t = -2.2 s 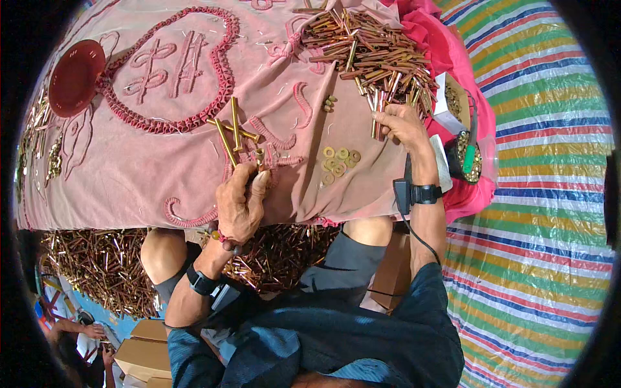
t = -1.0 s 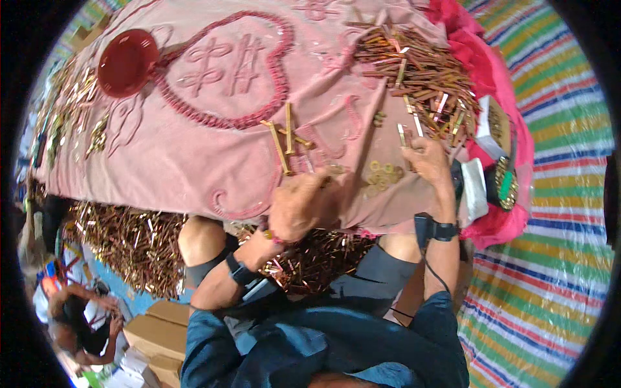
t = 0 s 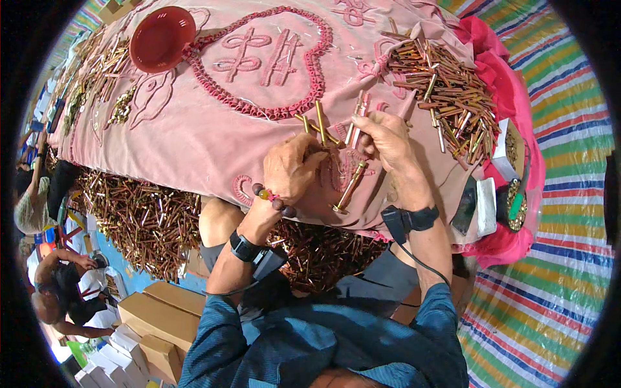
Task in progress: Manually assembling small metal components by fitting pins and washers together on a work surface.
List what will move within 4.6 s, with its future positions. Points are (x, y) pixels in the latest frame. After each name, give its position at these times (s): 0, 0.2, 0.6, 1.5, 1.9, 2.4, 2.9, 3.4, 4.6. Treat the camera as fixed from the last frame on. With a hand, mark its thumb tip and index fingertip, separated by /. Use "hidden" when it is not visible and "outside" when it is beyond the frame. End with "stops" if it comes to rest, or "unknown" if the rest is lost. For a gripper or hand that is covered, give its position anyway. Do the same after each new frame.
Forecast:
bunch of copper-coloured metal sleeves: (357, 120) (333, 114) (329, 119) (327, 119) (328, 120) (345, 127) (436, 157) (445, 176) hidden
long brass bolt: (307, 127) (307, 127) (307, 127) (309, 128) (315, 138) (315, 138) (296, 125) (287, 130) (285, 134)
left hand: (322, 155)/(313, 148) (322, 158)/(315, 149) (329, 154)/(320, 146) (328, 157)/(328, 141) (321, 144)/(325, 143) (313, 140)/(315, 145) (295, 127)/(300, 123) (285, 123)/(289, 127) (282, 129)/(288, 136)
right hand: (356, 117)/(359, 130) (335, 114)/(341, 127) (333, 120)/(340, 131) (331, 127)/(337, 135) (329, 130)/(334, 136) (322, 143)/(324, 148) (424, 166)/(429, 171) (437, 187)/(444, 186) (410, 147)/(413, 138)

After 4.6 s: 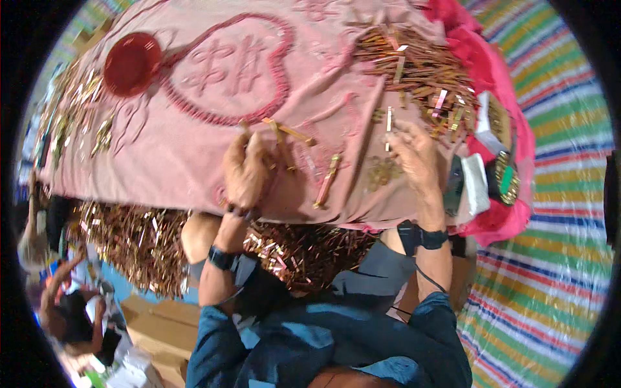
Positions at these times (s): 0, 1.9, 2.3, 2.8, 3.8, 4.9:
long brass bolt: (254, 142) (254, 146) (255, 147) (264, 148) (324, 165) (324, 163)
single copper-coloured metal sleeve: (390, 128) (391, 153) (395, 165) (391, 171) hidden (339, 144)
flat brass washer: hidden hidden (383, 166) (377, 171) (329, 161) (323, 166)
left hand: (252, 137)/(260, 143) (261, 142)/(264, 152) (257, 136)/(263, 146) (271, 142)/(277, 146) (329, 177)/(323, 175) (331, 176)/(330, 172)
right hand: (383, 134)/(385, 125) (380, 138)/(378, 126) (384, 168)/(390, 161) (380, 174)/(386, 172) (332, 140)/(330, 148) (359, 117)/(339, 115)

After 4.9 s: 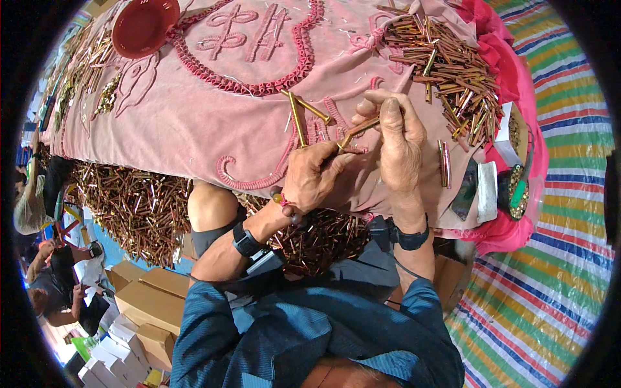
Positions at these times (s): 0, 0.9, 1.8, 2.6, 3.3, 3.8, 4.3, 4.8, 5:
long brass bolt: (343, 144) (322, 149) (343, 152) (346, 136) (332, 139) (330, 138) (333, 135) (341, 138) (342, 139)
single copper-coloured metal sleeve: (365, 126) (335, 152) (347, 148) (350, 134) (334, 136) (332, 135) (336, 132) (343, 136) (344, 136)
small brass cone nut: hidden hidden hidden hidden (403, 106) (400, 111) (357, 129) stops
left hand: (347, 159)/(347, 154) (330, 159)/(325, 146) (340, 180)/(329, 135) (333, 162)/(322, 131) (335, 148)/(339, 137) (335, 148)/(337, 135) (340, 144)/(343, 129) (345, 151)/(346, 133) (346, 152)/(347, 135)
right hand: (392, 101)/(368, 95) (326, 158)/(327, 137) (337, 158)/(352, 156) (341, 139)/(349, 137) (406, 110)/(409, 108) (398, 110)/(403, 111) (358, 136)/(362, 126) stops

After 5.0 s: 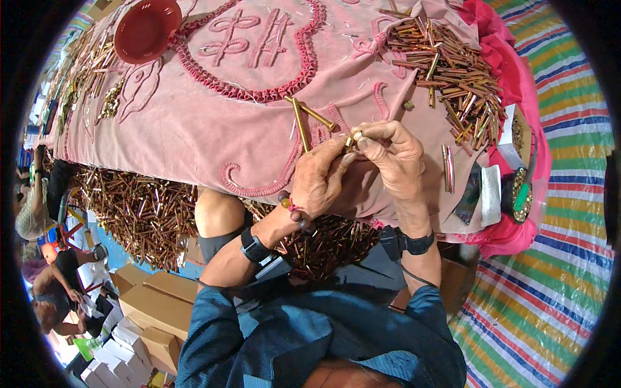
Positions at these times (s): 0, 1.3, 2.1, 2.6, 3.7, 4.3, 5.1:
long brass bolt: (346, 145) (349, 147) (350, 154) (346, 152) (345, 160) (349, 157) (346, 152)
small brass cone nut: (357, 136) (354, 142) (355, 150) (351, 149) (351, 157) (354, 154) (351, 149)
left hand: (350, 158)/(352, 141) (347, 162)/(353, 145) (341, 168)/(349, 152) (338, 170)/(348, 151) (337, 173)/(344, 160) (343, 170)/(348, 158) (337, 170)/(348, 151)
right hand: (364, 141)/(363, 130) (357, 151)/(360, 144) (353, 155)/(360, 142) (355, 156)/(354, 139) (351, 162)/(352, 149) (356, 158)/(354, 145) (350, 155)/(355, 141)

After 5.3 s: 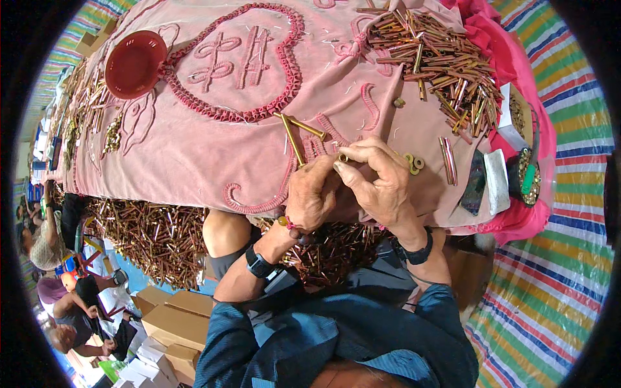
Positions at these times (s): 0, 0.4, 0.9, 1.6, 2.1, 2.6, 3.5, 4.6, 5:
left hand: (335, 178)/(343, 158) (333, 179)/(340, 161) (333, 179)/(340, 164) (336, 179)/(342, 166) (337, 180)/(343, 165) (331, 182)/(337, 170) (306, 182)/(299, 190) (303, 157)/(303, 153) (287, 142)/(293, 146)
right hand: (340, 164)/(346, 152) (334, 171)/(345, 156) (341, 168)/(342, 153) (336, 175)/(348, 155) (337, 173)/(346, 155) (331, 181)/(348, 159) (332, 216)/(347, 207) (357, 133)/(358, 136) (326, 136)/(331, 127)

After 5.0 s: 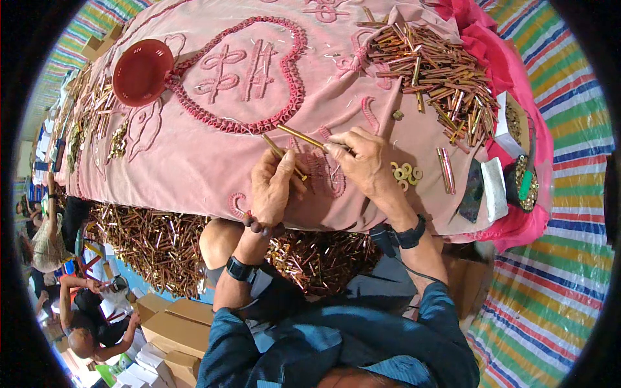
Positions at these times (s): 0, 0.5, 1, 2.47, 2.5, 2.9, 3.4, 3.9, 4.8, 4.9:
long brass bolt: (285, 157) (296, 158) (313, 174) (318, 184) (319, 183) (324, 182) (319, 181) (322, 179) (333, 186) (330, 185)
long brass bolt: (303, 137) (319, 162) (334, 165) (338, 173) (339, 172) (344, 168) (340, 166) (343, 164) (351, 173) (348, 174)
small brass cone nut: (398, 115) (398, 115) (398, 115) (391, 133) (389, 132) (369, 143) (364, 147) stops
flat brass washer: hidden hidden hidden hidden hidden hidden (386, 169) (390, 169) (357, 164) (352, 167)
left hand: (291, 153)/(297, 157) (307, 156)/(311, 157) (337, 171)/(339, 170) (341, 184)/(346, 177) (340, 183)/(345, 177) (343, 181)/(347, 174) (345, 180)/(349, 173) (346, 179)/(350, 172) (345, 186)/(350, 174) (342, 185)/(347, 176)
right hand: (329, 148)/(334, 139) (322, 167)/(325, 163) (397, 128)/(398, 126) (390, 131)/(383, 128) (389, 132)/(381, 127) (373, 146)/(367, 136) (393, 136)/(392, 123) (393, 166)/(397, 160) (363, 159)/(362, 156) (361, 160)/(359, 158)

